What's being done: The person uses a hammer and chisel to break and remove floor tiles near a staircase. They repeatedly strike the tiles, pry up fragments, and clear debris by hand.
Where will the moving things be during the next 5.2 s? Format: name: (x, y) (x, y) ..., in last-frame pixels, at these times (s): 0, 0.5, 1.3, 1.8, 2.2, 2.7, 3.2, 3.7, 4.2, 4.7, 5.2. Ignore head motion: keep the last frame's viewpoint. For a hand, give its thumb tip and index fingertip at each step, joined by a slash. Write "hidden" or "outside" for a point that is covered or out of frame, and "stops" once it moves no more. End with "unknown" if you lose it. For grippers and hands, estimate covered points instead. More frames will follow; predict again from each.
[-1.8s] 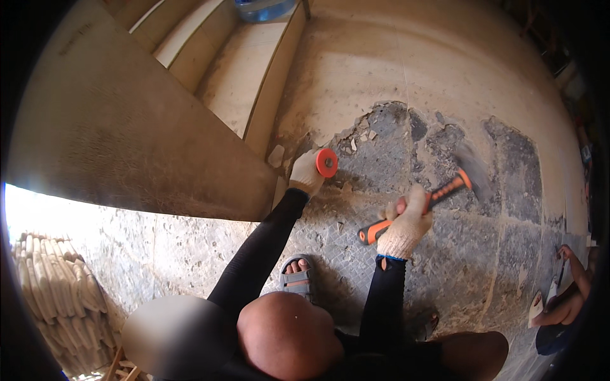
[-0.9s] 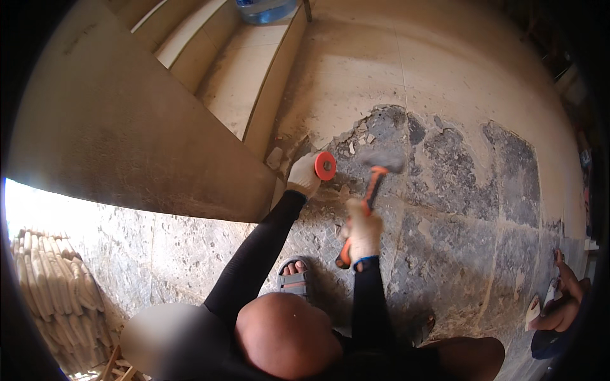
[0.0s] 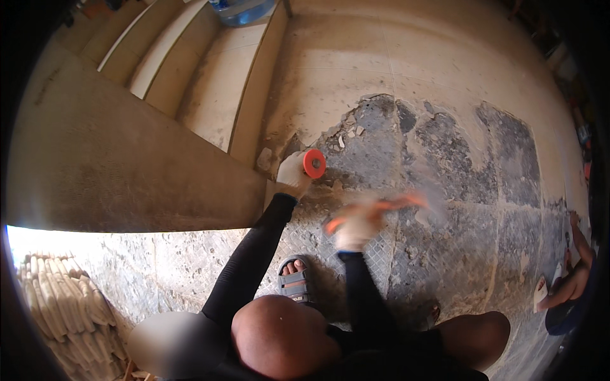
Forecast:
orange and black hammer: (386, 206) (425, 207) (336, 204) (331, 200) (406, 189) (430, 186) (421, 187) (390, 189) (343, 194) (336, 201) (341, 202)
right hand: (369, 189)/(363, 197) (402, 189)/(391, 201) (321, 209)/(326, 214) (324, 202)/(329, 209) (381, 182)/(376, 192) (411, 173)/(405, 189) (401, 178)/(396, 192) (375, 186)/(372, 199) (330, 200)/(331, 208) (322, 207)/(325, 214) (324, 198)/(327, 208)

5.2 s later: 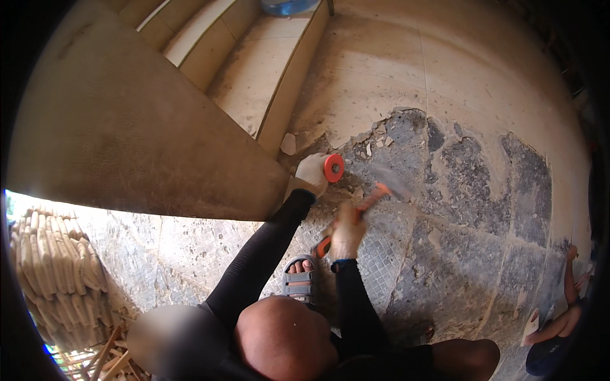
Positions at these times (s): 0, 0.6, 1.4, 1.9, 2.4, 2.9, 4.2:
orange and black hammer: (360, 210) (399, 228) (369, 228) stops
chisel with orange grip: (321, 170) (349, 237) (320, 269) (306, 269) (257, 315) (267, 310) (266, 304)
palm-sized whitish tile fragment: (289, 144) (289, 144) (289, 144) (289, 142) (331, 121) (371, 103) (371, 103)
left hand: (332, 168)/(334, 163) (358, 241)/(360, 236) (328, 281)/(339, 272) (321, 282)/(320, 272) (306, 286)/(301, 281) (305, 282)/(297, 276) (285, 317)/(290, 301)
right hand: (344, 203)/(345, 213) (386, 225)/(389, 232) (365, 185)/(374, 178) (290, 156)/(298, 133) (295, 166)/(296, 157) (290, 177)/(286, 173) (316, 159)/(317, 159)

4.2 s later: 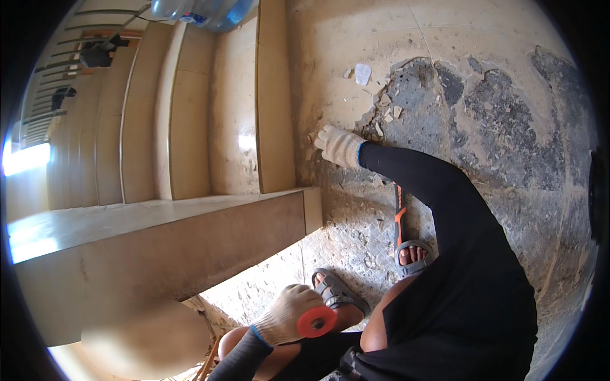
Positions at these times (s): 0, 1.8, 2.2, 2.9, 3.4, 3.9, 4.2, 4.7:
orange and black hammer: (399, 211) (410, 217) (429, 209) (444, 177) (437, 159) (434, 206) stops
chisel with orange grip: (303, 314) (360, 184) (386, 151) (383, 152) (378, 146) (376, 139) stops
left hand: (319, 323)/(323, 309) (370, 195)/(373, 176) (396, 161)/(406, 150) (393, 163)/(401, 153) (385, 153)/(393, 145) (355, 153)/(343, 127) (348, 146)/(338, 124) (348, 145)/(346, 134)
right hand: (333, 154)/(334, 152) (401, 196)/(398, 205) (418, 214)/(424, 218) (444, 177)/(445, 170) (440, 160)/(440, 156) (416, 178)/(427, 172) (386, 121)/(383, 108) (376, 115)/(364, 99)

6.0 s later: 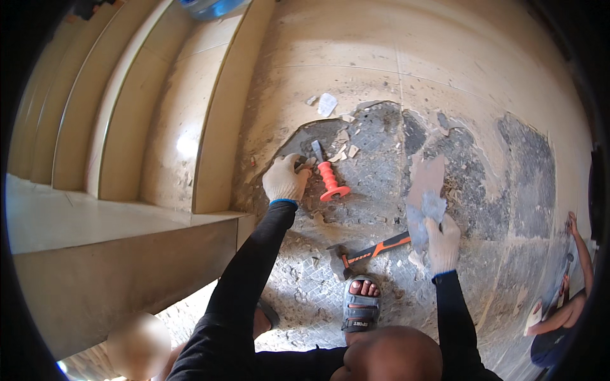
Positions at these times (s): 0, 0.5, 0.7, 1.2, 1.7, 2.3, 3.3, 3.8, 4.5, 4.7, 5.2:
large broken beige tile piece: (425, 198) (447, 277) hidden hidden hidden hidden hidden hidden hidden hidden hidden
left hand: (308, 173)/(299, 158) (309, 172)/(308, 163) (305, 173)/(302, 166) (333, 168)/(334, 161) (348, 188)/(341, 168) (296, 179)/(284, 159) (302, 183)/(292, 165) (299, 181)/(291, 162) (300, 181)/(292, 163) (302, 181)/(292, 162) (325, 193)/(338, 172)
right hand: (428, 221)/(428, 215) (445, 304)/(444, 301) (440, 362)/(439, 365) (450, 312)/(451, 309) (430, 301)/(430, 300) (436, 225)/(440, 224) (440, 351)/(446, 350) (337, 160)/(332, 139) (347, 166)/(350, 162) (408, 247)/(412, 245) (412, 285)/(415, 271)

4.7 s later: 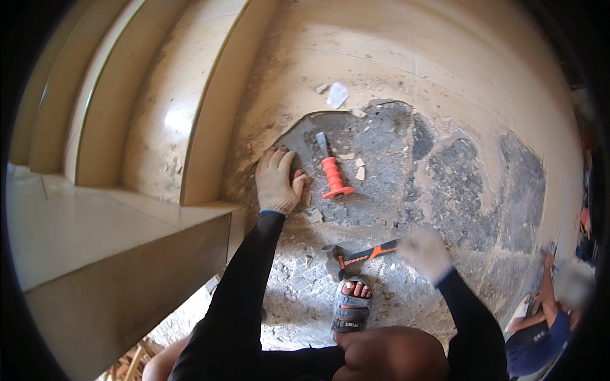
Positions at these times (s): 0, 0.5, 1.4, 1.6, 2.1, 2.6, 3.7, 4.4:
orange and black hammer: (375, 251) (375, 251) (364, 276) (377, 263) (402, 221) (367, 210) (410, 241) (323, 204)
chisel with orange grip: (331, 172) (331, 173) (316, 159) (316, 159) (312, 153) (314, 145) (318, 147) (310, 146)
left hand: (300, 174)/(292, 152) (324, 189)/(342, 169) (331, 170)/(337, 156) (328, 173)/(336, 161) (314, 159)/(327, 148) (316, 155)/(324, 138) (314, 156)/(323, 139) (301, 151)/(309, 138)
right hand: (404, 252)/(406, 250) (403, 289)/(407, 275) (362, 284)/(365, 281) (368, 270)/(369, 269) (388, 217)/(386, 226) (350, 202)/(347, 214) (384, 216)/(372, 223) (318, 191)/(313, 206)

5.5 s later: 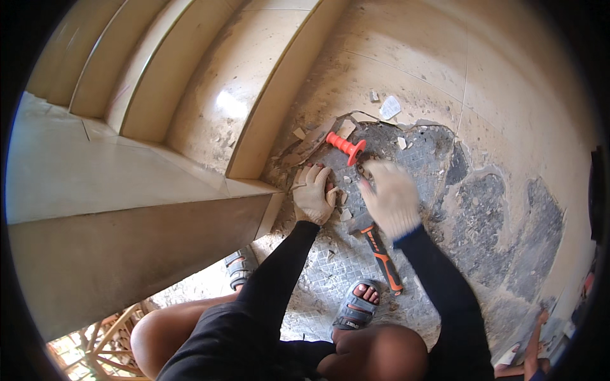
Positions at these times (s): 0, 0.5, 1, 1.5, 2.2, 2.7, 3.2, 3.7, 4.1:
long broken beige tile shard: (309, 146) (309, 146) (299, 154) (298, 139) (295, 143) hidden hidden hidden hidden
right hand: (362, 184)/(371, 174) (297, 187)/(304, 181) (304, 155)/(304, 127) (306, 155)/(303, 142) (312, 150)/(312, 139) (431, 332)/(436, 335) (397, 141)/(404, 136) (366, 128)/(371, 118) (361, 128)/(363, 117)

